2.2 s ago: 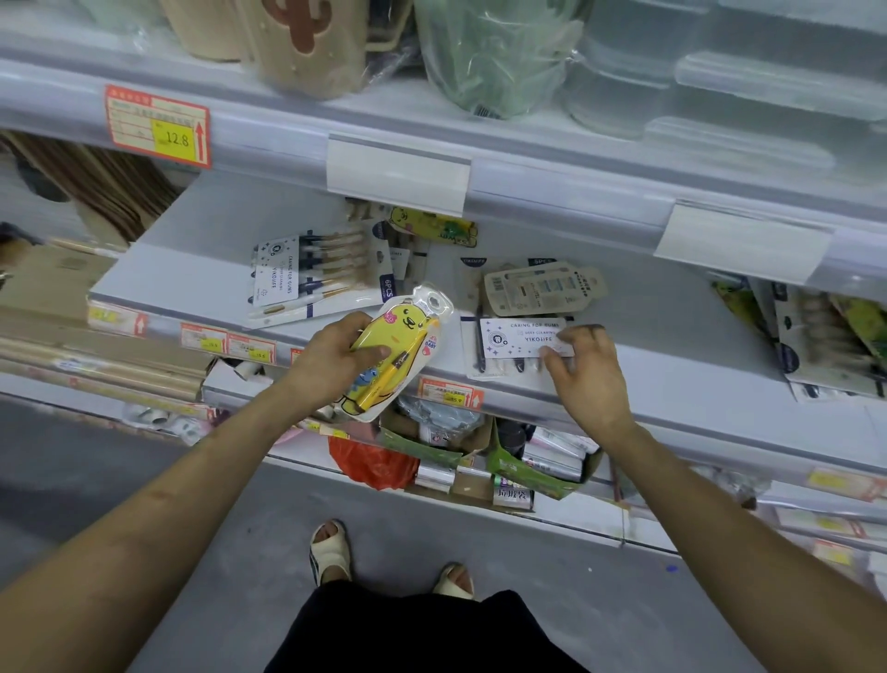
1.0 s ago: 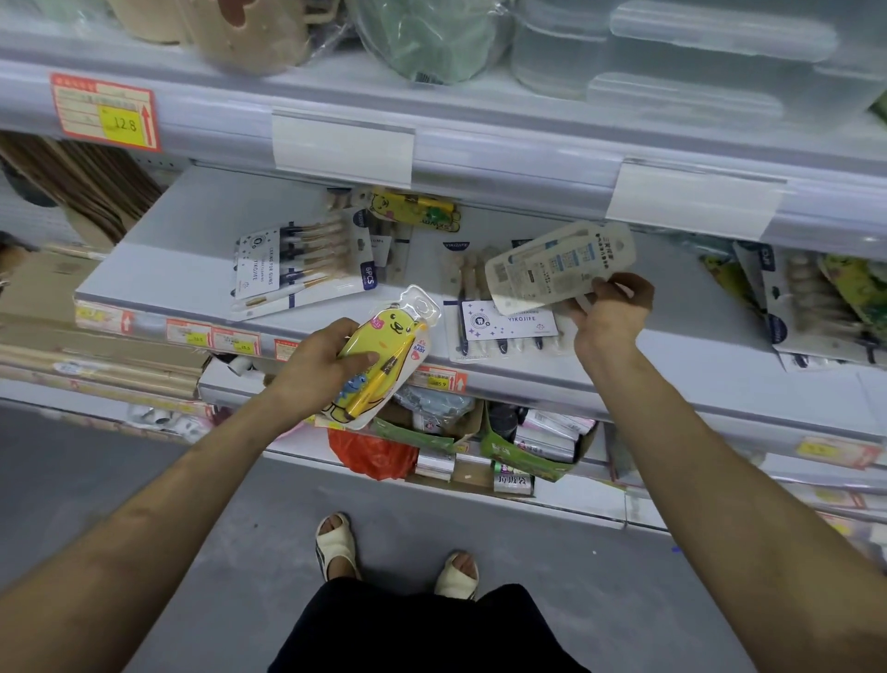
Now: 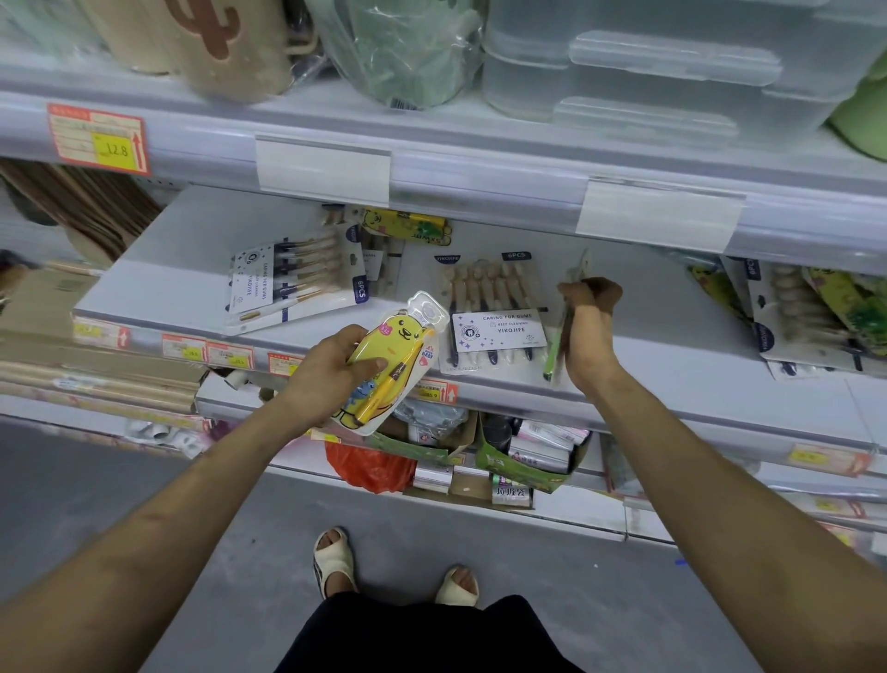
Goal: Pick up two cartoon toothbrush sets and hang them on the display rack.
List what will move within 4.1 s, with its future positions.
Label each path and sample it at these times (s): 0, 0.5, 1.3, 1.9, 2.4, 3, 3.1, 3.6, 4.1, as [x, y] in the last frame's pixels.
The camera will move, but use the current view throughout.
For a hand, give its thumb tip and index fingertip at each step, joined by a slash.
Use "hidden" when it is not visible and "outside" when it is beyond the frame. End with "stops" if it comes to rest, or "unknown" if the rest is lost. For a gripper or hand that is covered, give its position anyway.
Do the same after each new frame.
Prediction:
cartoon toothbrush set with yellow brush: [392, 362] [405, 364] [626, 445] outside outside hidden hidden hidden hidden
cartoon toothbrush set with green brush: [565, 319] [572, 327] [773, 533] outside hidden hidden hidden hidden hidden
left hand: [383, 355]/[378, 350] [396, 359]/[391, 354] [607, 443]/[616, 437] outside outside unknown
right hand: [562, 290]/[579, 291] [577, 322]/[590, 292] [789, 553]/[824, 532] outside unknown

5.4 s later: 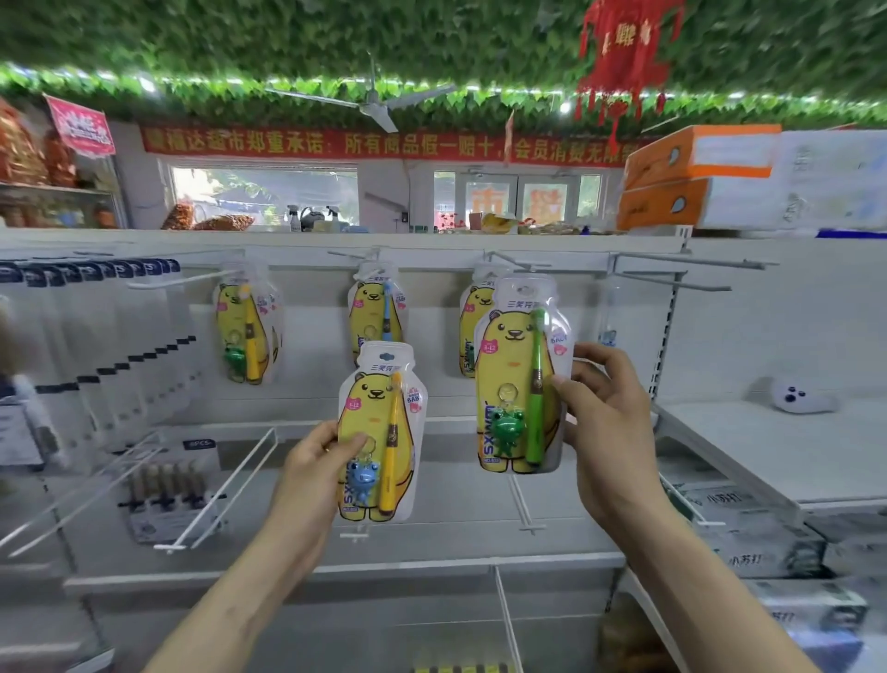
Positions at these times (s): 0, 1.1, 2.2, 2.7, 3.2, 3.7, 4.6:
cartoon toothbrush set with yellow brush: [380, 436] [292, 446] [44, 399] outside [52, 369] [179, 329] [210, 331]
cartoon toothbrush set with green brush: [521, 376] [494, 330] [477, 328] stops
left hand: [362, 438]/[369, 430] [279, 451]/[285, 440] [94, 404]/[113, 399] [57, 379]/[97, 379] [112, 364]/[130, 363] [162, 389]/[171, 379] [395, 451]/[383, 399]
right hand: [558, 379]/[565, 353] [514, 333]/[522, 326] [161, 377]/[156, 375] [158, 360]/[152, 357] [186, 346]/[186, 347] [248, 315]/[251, 324] [433, 439]/[444, 416]

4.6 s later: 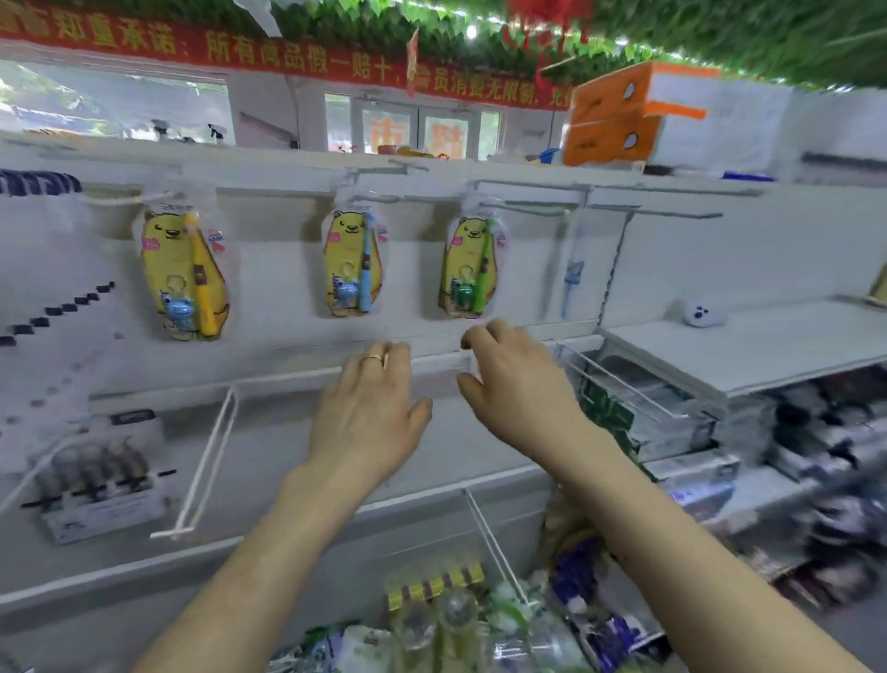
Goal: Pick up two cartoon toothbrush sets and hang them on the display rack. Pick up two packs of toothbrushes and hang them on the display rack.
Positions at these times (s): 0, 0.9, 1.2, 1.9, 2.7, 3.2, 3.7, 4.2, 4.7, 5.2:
left hand: [429, 390]/[403, 339] outside outside outside outside outside outside outside outside outside
right hand: [466, 374]/[471, 350] outside outside outside outside outside outside outside outside outside

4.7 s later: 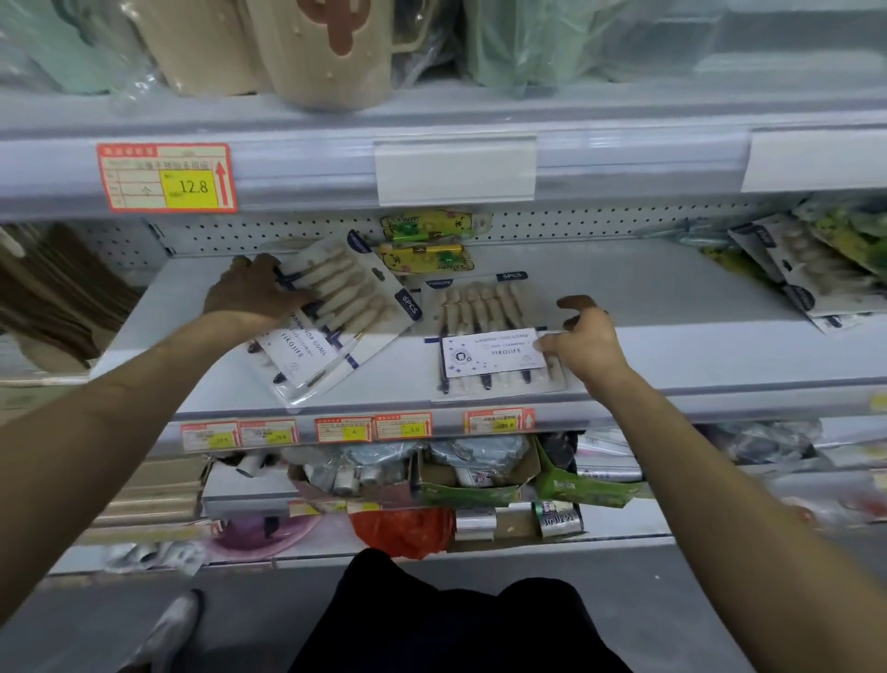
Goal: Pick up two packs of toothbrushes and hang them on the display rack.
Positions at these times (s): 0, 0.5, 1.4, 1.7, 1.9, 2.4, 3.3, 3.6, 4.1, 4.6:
white six-pack of toothbrushes: [486, 333] [472, 332] [813, 398] outside outside outside hidden hidden hidden hidden
white six-pack of toothbrushes: [327, 316] [314, 310] [596, 337] outside outside outside outside outside hidden hidden
left hand: [325, 296]/[279, 275] [302, 269]/[267, 286] [586, 310]/[578, 320] outside outside outside outside unknown
right hand: [535, 346]/[555, 307] [491, 332]/[517, 318] [879, 465]/outside outside outside outside unknown

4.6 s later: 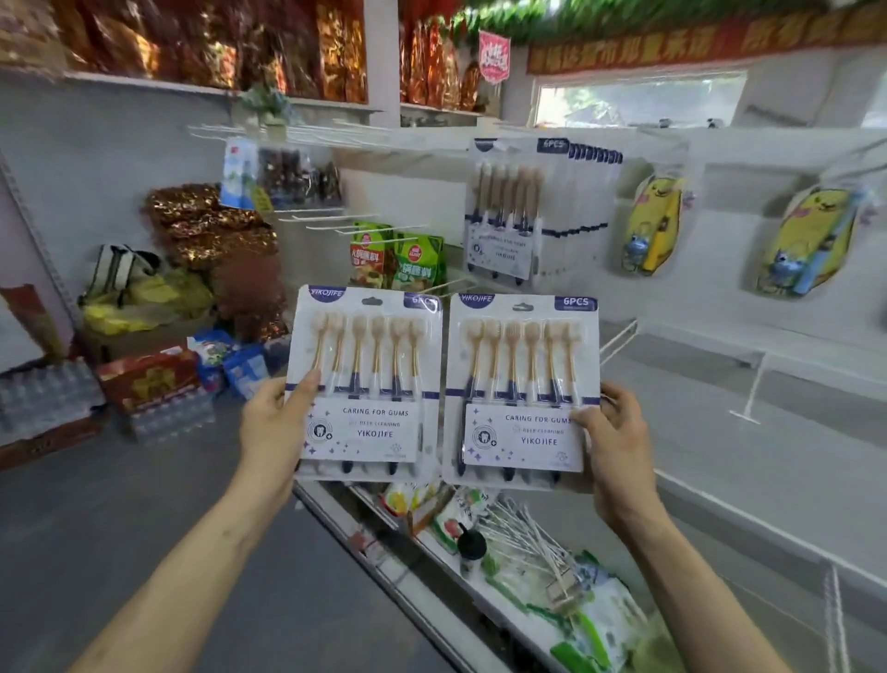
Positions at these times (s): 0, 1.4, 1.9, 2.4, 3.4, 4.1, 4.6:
white six-pack of toothbrushes: [523, 391] [354, 326] [370, 352] [404, 338] [464, 333] [508, 329] [486, 309]
white six-pack of toothbrushes: [364, 384] [325, 290] [328, 318] [344, 328] [379, 321] [380, 331] [374, 350]
left hand: [313, 370]/[319, 382] [334, 295]/[338, 307] [330, 323]/[332, 333] [337, 330]/[340, 341] [365, 326]/[366, 336] [360, 334]/[363, 343] [359, 356]/[363, 364]
right hand: [579, 410]/[585, 385] [467, 416]/[480, 396] [459, 437]/[472, 420] [476, 408]/[492, 397] [513, 393]/[526, 391] [549, 369]/[560, 370] [536, 402]/[548, 404]

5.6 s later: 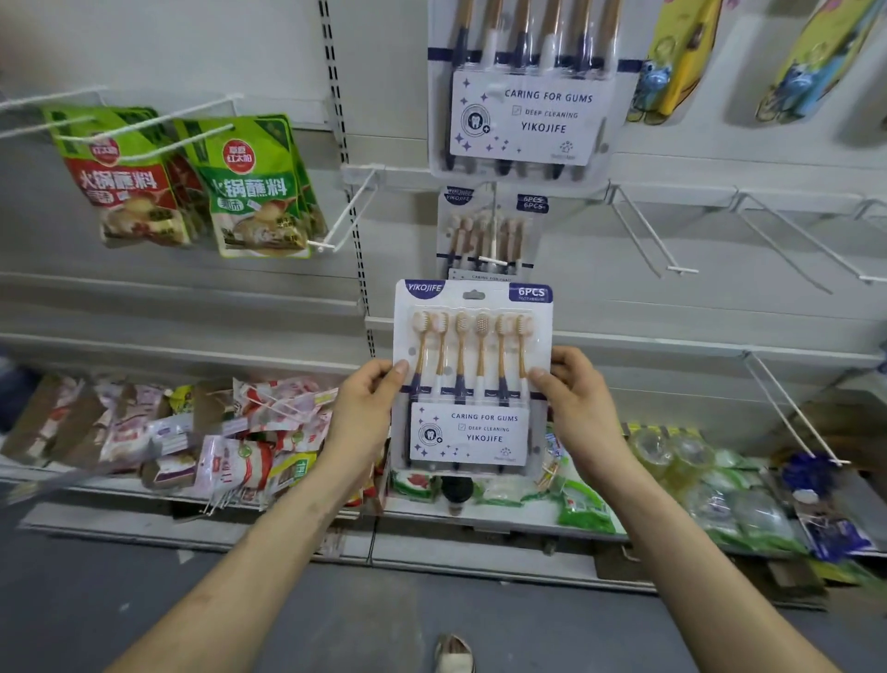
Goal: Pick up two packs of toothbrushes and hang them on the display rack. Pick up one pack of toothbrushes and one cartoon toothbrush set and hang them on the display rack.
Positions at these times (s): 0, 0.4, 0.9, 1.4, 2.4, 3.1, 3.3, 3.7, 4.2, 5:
white six-pack of toothbrushes: [471, 379] [478, 335] [489, 292] [487, 257] [495, 261] hidden hidden hidden hidden hidden
left hand: [402, 362]/[414, 375] [415, 320]/[421, 344] [432, 294]/[435, 315] [440, 254]/[441, 272] [524, 398]/[517, 369] outside outside outside outside unknown
right hand: [536, 374]/[531, 359] [541, 343]/[535, 333] [535, 304]/[536, 306] [534, 272]/[527, 277] [597, 418]/[599, 389] outside outside outside outside unknown

